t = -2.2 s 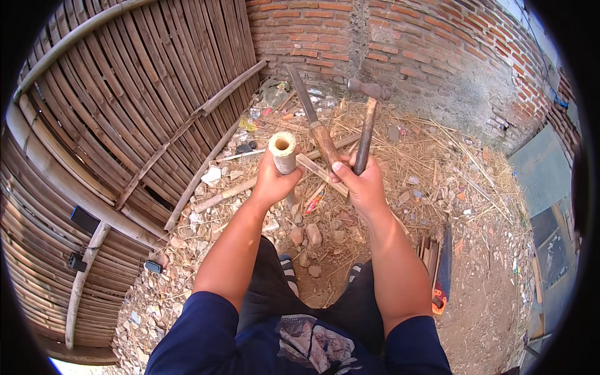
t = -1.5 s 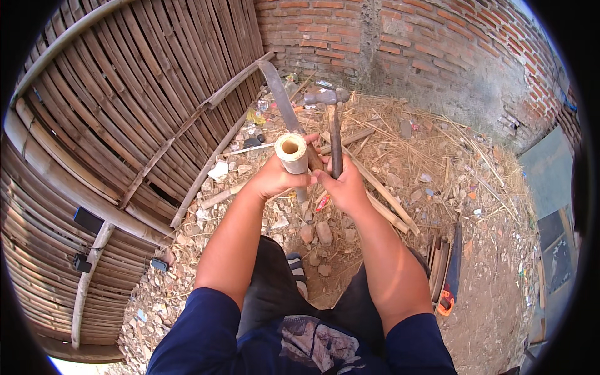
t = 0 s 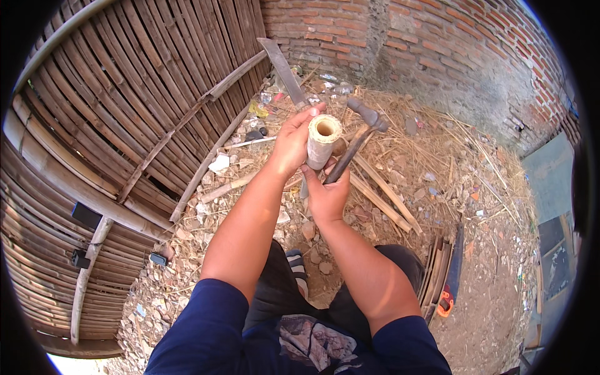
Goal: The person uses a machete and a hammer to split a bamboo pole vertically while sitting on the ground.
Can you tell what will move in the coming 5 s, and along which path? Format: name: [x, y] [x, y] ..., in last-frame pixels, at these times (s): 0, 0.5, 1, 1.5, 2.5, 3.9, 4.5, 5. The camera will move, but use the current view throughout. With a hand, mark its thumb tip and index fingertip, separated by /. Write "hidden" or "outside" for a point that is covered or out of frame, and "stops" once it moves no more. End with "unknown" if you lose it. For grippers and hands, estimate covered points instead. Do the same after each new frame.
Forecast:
machete with wooden handle: [294, 92] [249, 92] [306, 88] [315, 99] [314, 102] [312, 108] [318, 106] [311, 114]
hammer with dark wooden handle: [354, 147] [365, 126] [361, 126] [355, 125] [350, 127] [362, 130] [451, 123] [447, 182]
hollow bamboo pole: [318, 155] [333, 136] [325, 138] [323, 139] [320, 143] [326, 159] [315, 170] [314, 176]
left hand: [312, 111]/[323, 107] [238, 143]/[208, 120] [273, 154]/[256, 138] [274, 158]/[254, 137] [280, 154]/[253, 134] [272, 160]/[239, 152] [261, 162]/[228, 165] [259, 174]/[228, 174]
right hand: [303, 167]/[323, 159] [320, 146]/[338, 142] [314, 147]/[334, 144] [310, 148]/[334, 145] [305, 151]/[332, 146] [335, 152]/[345, 157] [466, 176]/[465, 167] [412, 251]/[416, 248]

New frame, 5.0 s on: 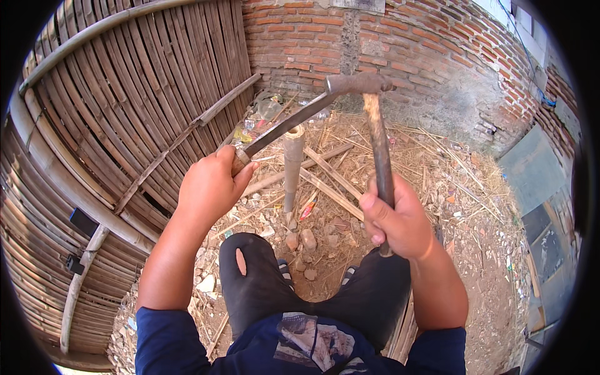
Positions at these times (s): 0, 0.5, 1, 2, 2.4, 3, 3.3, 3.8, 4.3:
machete with wooden handle: [289, 124] [285, 121] [285, 124] [278, 128] [278, 119] [277, 123] [293, 126] [286, 124] [270, 123]
hammer with dark wooden handle: [380, 150] [375, 115] [358, 62] [339, 113] [353, 102] [395, 53] [356, 85] [378, 66] [390, 54]
hollow bamboo pole: [292, 169] [290, 166] [290, 166] [286, 168] [285, 163] [283, 167] [290, 172] [286, 168] [280, 165]
right hand: [363, 199]/[369, 202] [389, 144]/[391, 133] [373, 93]/[381, 90] [358, 125]/[366, 120] [372, 123]/[378, 114] [392, 92]/[395, 82] [372, 109]/[380, 105] [382, 99]/[391, 102] [385, 90]/[393, 88]

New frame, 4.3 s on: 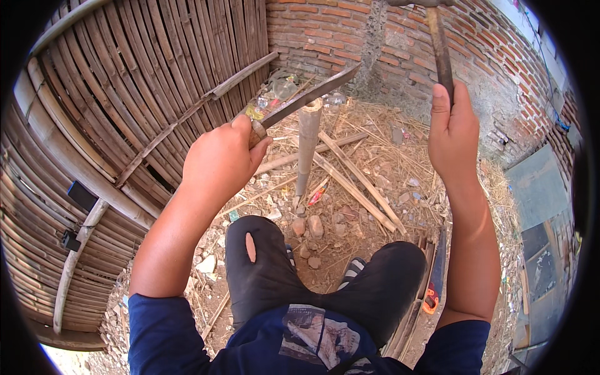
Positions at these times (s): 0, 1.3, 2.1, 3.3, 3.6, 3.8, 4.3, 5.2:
machete with wooden handle: [301, 101] [292, 97] [300, 98] [288, 98] [298, 102] [297, 101] [297, 100] [293, 76]
hammer with dark wooden handle: [441, 52] [336, 109] [395, 61] [399, 42] [363, 78] [433, 35] [382, 77] [389, 64]
hollow bamboo pole: [307, 148] [304, 145] [305, 144] [298, 145] [303, 147] [301, 146] [303, 145] [301, 133]
left hand: [264, 143]/[238, 140] [266, 134]/[241, 132] [248, 139]/[240, 134] [237, 141]/[229, 137] [242, 142]/[236, 138] [242, 141]/[235, 137] [242, 139]/[235, 135] [270, 110]/[248, 102]
right hand: [433, 87]/[436, 86] [354, 128]/[369, 127] [378, 106]/[386, 108] [403, 67]/[413, 73] [375, 95]/[394, 100] [421, 61]/[423, 74] [381, 106]/[395, 115] [395, 97]/[394, 99]

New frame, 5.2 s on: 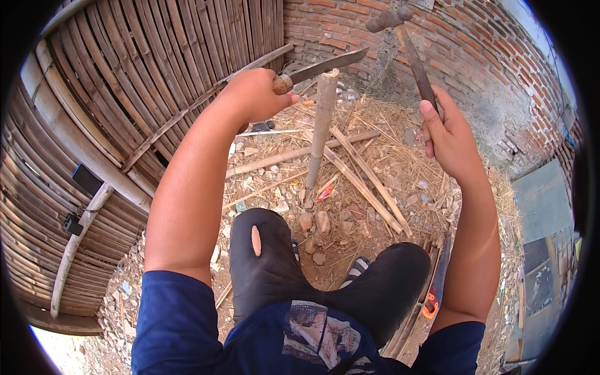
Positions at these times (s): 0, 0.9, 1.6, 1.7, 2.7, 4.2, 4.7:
machete with wooden handle: [316, 69] [337, 75] [338, 81] [338, 80] [331, 80] [339, 83] [341, 89]
hammer with dark wooden handle: [416, 66] [446, 53] [365, 80] [377, 70] [425, 117] [357, 107] [356, 110]
hollow bamboo pole: [321, 128] [331, 131] [331, 135] [331, 135] [329, 130] [323, 134] [323, 134]
left hand: [291, 102]/[268, 92] [295, 106]/[289, 102] [311, 122]/[293, 106] [311, 122]/[293, 106] [315, 125]/[298, 123] [304, 132]/[291, 125] [292, 132]/[282, 124]
right hand: [421, 100]/[418, 102] [427, 100]/[427, 108] [391, 105]/[400, 110] [400, 96]/[407, 101] [382, 133]/[394, 141] [311, 136]/[328, 130] [310, 137]/[331, 130]

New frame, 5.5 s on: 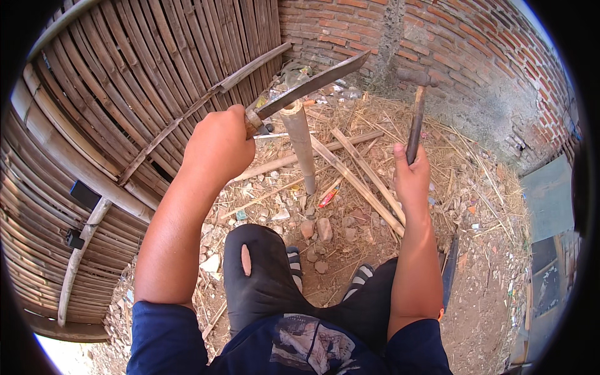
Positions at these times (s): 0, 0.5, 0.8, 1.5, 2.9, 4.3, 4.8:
hammer with dark wooden handle: [416, 122] [375, 86] [423, 41] [381, 76] [380, 50] [434, 30] [374, 67]
left hand: [242, 137]/[236, 129] [234, 137]/[232, 126] [232, 139]/[229, 129] [246, 135]/[244, 127] [241, 130]/[241, 120] [247, 129]/[249, 119] [252, 128]/[253, 118]
right hand: [394, 143]/[394, 152] [406, 105]/[414, 120] [417, 92]/[422, 117] [405, 101]/[412, 122] [399, 90]/[402, 119] [418, 74]/[409, 106] [377, 120]/[389, 139]

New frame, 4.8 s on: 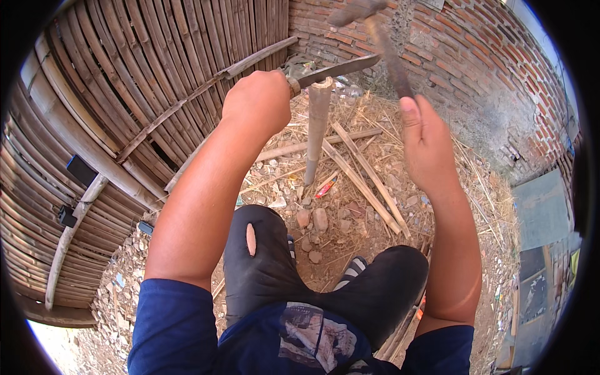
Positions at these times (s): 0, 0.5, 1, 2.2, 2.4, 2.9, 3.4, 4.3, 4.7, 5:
machete with wooden handle: [328, 72] [326, 73] [322, 71] [302, 95] [294, 100] [285, 108] [297, 113] [249, 162] [258, 145] [260, 118]
hammer with dark wooden handle: [392, 61] [364, 84] [379, 85] [331, 131] [324, 134] [319, 134] [327, 137] [307, 149] [308, 148] [327, 151]
hollow bamboo pole: [316, 130] [317, 131] [313, 129] [291, 137] [284, 140] [279, 147] [285, 147] [263, 177] [267, 176] [294, 158]
left hand: [270, 106]/[270, 97] [269, 106]/[270, 96] [267, 103]/[267, 93] [239, 128]/[238, 115] [224, 124]/[220, 111] [230, 153]/[226, 135] [214, 117]/[221, 99] [197, 184]/[177, 152] [224, 202]/[211, 203] [238, 166]/[217, 175]
right hand: [392, 106]/[399, 126] [388, 109]/[393, 127] [400, 108]/[407, 131] [291, 153]/[307, 144] [288, 156]/[304, 147] [283, 163]/[299, 152] [288, 163]/[305, 153] [279, 188]/[292, 169] [287, 184]/[296, 171] [319, 166]/[316, 174]

